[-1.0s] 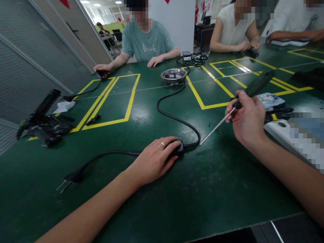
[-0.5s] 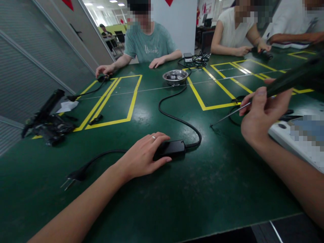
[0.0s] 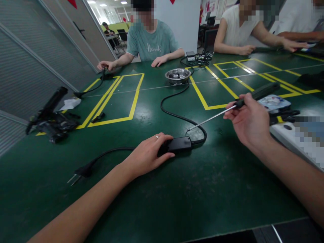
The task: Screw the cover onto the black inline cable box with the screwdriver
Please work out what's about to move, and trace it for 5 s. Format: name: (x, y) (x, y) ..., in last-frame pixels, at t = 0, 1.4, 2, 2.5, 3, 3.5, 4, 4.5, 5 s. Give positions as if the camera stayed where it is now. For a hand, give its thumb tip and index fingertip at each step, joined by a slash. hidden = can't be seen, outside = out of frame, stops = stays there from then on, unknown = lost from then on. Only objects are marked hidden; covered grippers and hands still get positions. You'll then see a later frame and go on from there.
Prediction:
green-handled screwdriver: (237, 105) (212, 119) (216, 116) (215, 118) (218, 123) (219, 123) (219, 122) (216, 119) (230, 112)
left hand: (173, 154)/(173, 139) (167, 144)/(170, 148) (168, 146)/(169, 149) (169, 153)/(172, 144) (171, 154)/(172, 144) (172, 154)/(172, 144) (172, 154)/(173, 144) (172, 154)/(173, 144) (176, 155)/(175, 143)
right hand: (247, 93)/(241, 96) (221, 109)/(214, 113) (224, 107)/(217, 110) (219, 113)/(216, 111) (218, 119)/(219, 117) (219, 118)/(221, 115) (223, 113)/(222, 108) (222, 114)/(220, 107) (230, 101)/(225, 102)

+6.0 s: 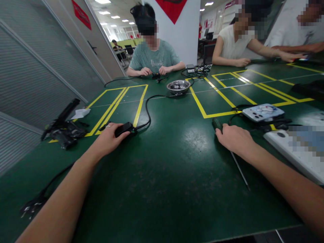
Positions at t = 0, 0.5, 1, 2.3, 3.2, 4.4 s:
green-handled screwdriver: (227, 144) (227, 137) stops
black cable box cover: (123, 128) (168, 145) (197, 124) (204, 121) stops
black cable box bottom shell: (125, 134) (128, 136) (128, 136) (128, 136) (180, 159) (178, 159)
black power cable with circuit board: (124, 132) (127, 132) (126, 132) (118, 125) (151, 136) (177, 155)
left hand: (129, 132)/(126, 125) (172, 155)/(171, 143) (135, 133)/(129, 127) (126, 125)/(119, 124) (156, 139)/(150, 133) (175, 165)/(177, 152)
right hand: (216, 128)/(224, 131) (173, 153)/(168, 145) (201, 117)/(196, 120) (147, 142)/(143, 132) (189, 168)/(182, 162) (192, 155)/(187, 153)

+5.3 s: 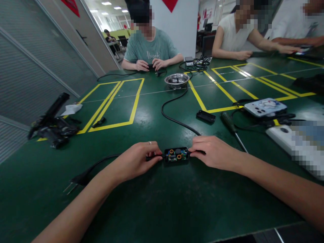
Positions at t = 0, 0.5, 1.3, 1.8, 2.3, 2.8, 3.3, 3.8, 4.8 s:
green-handled screwdriver: (235, 132) (235, 132) (235, 132) (235, 132) (235, 132) (235, 132) (235, 132) (237, 137) (234, 103)
black cable box cover: (206, 117) (206, 118) (211, 110) (195, 140) (192, 142) (175, 153) (179, 152) stops
left hand: (162, 158)/(161, 159) (162, 158)/(161, 157) (162, 157)/(164, 156) (163, 158)/(166, 157) (163, 158)/(167, 157) (163, 157)/(166, 158) (166, 146)/(166, 125) (189, 166)/(185, 137) (180, 164)/(185, 155)
right hand: (191, 154)/(188, 153) (209, 124)/(208, 120) (213, 115)/(219, 98) (194, 150)/(184, 130) (192, 152)/(182, 128) (187, 159)/(176, 152) (210, 118)/(208, 117) (223, 120)/(230, 118) (236, 98)/(240, 97)

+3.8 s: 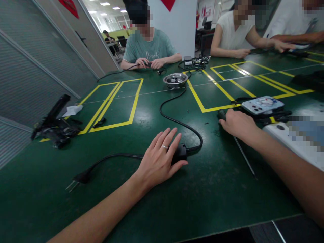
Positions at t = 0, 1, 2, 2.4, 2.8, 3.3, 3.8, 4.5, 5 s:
green-handled screwdriver: (234, 135) (230, 102) (223, 111) (222, 112) (221, 111) (223, 111) (224, 113) (221, 113) (221, 112)
left hand: (187, 163)/(182, 136) (178, 162)/(183, 153) (179, 162)/(187, 154) (179, 162)/(187, 153) (180, 160)/(185, 149) stops
right hand: (220, 119)/(228, 117) (233, 97)/(237, 95) (230, 99)/(227, 103) (229, 99)/(225, 103) (226, 98)/(223, 103) (229, 98)/(226, 101) (233, 97)/(226, 100) (240, 95)/(226, 98) (242, 95)/(228, 97)

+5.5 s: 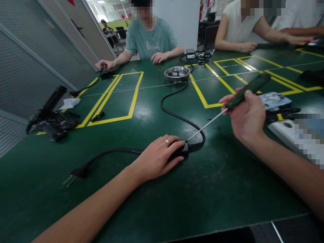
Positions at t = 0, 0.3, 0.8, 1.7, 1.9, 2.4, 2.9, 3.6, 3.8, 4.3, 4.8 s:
green-handled screwdriver: (228, 107) (230, 108) (264, 90) (211, 116) (209, 116) (209, 116) (211, 115) (208, 119) (211, 124) (208, 119) (208, 118)
left hand: (183, 159)/(187, 145) (182, 159)/(187, 144) (173, 159)/(175, 138) (162, 142)/(166, 148) (161, 142)/(166, 148) (167, 150)/(167, 152) (168, 155)/(165, 153) (169, 160)/(169, 144) stops
right hand: (249, 88)/(240, 91) (241, 91)/(238, 91) (276, 75)/(289, 69) (221, 103)/(212, 106) (220, 103)/(213, 107) (217, 105)/(212, 107) (220, 102)/(214, 105) (215, 112)/(212, 109) (215, 114)/(215, 108) (219, 112)/(214, 102) (215, 112)/(211, 105)

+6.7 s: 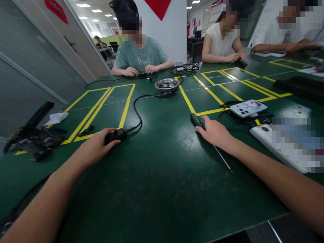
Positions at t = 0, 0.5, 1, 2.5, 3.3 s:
green-handled screwdriver: (209, 138) (198, 132) stops
black cable box cover: (116, 135) (115, 133) (146, 149) (199, 121) (183, 124)
black power cable with circuit board: (116, 137) (113, 138) (113, 138) (116, 135) (104, 127)
left hand: (119, 141)/(116, 131) (122, 138)/(117, 126) (149, 159)/(143, 136) (123, 136)/(115, 135) (113, 128)/(104, 127)
right hand: (197, 127)/(201, 119) (180, 174)/(168, 144) (159, 163)/(156, 126) (203, 112)/(196, 114) (182, 123)/(180, 118)

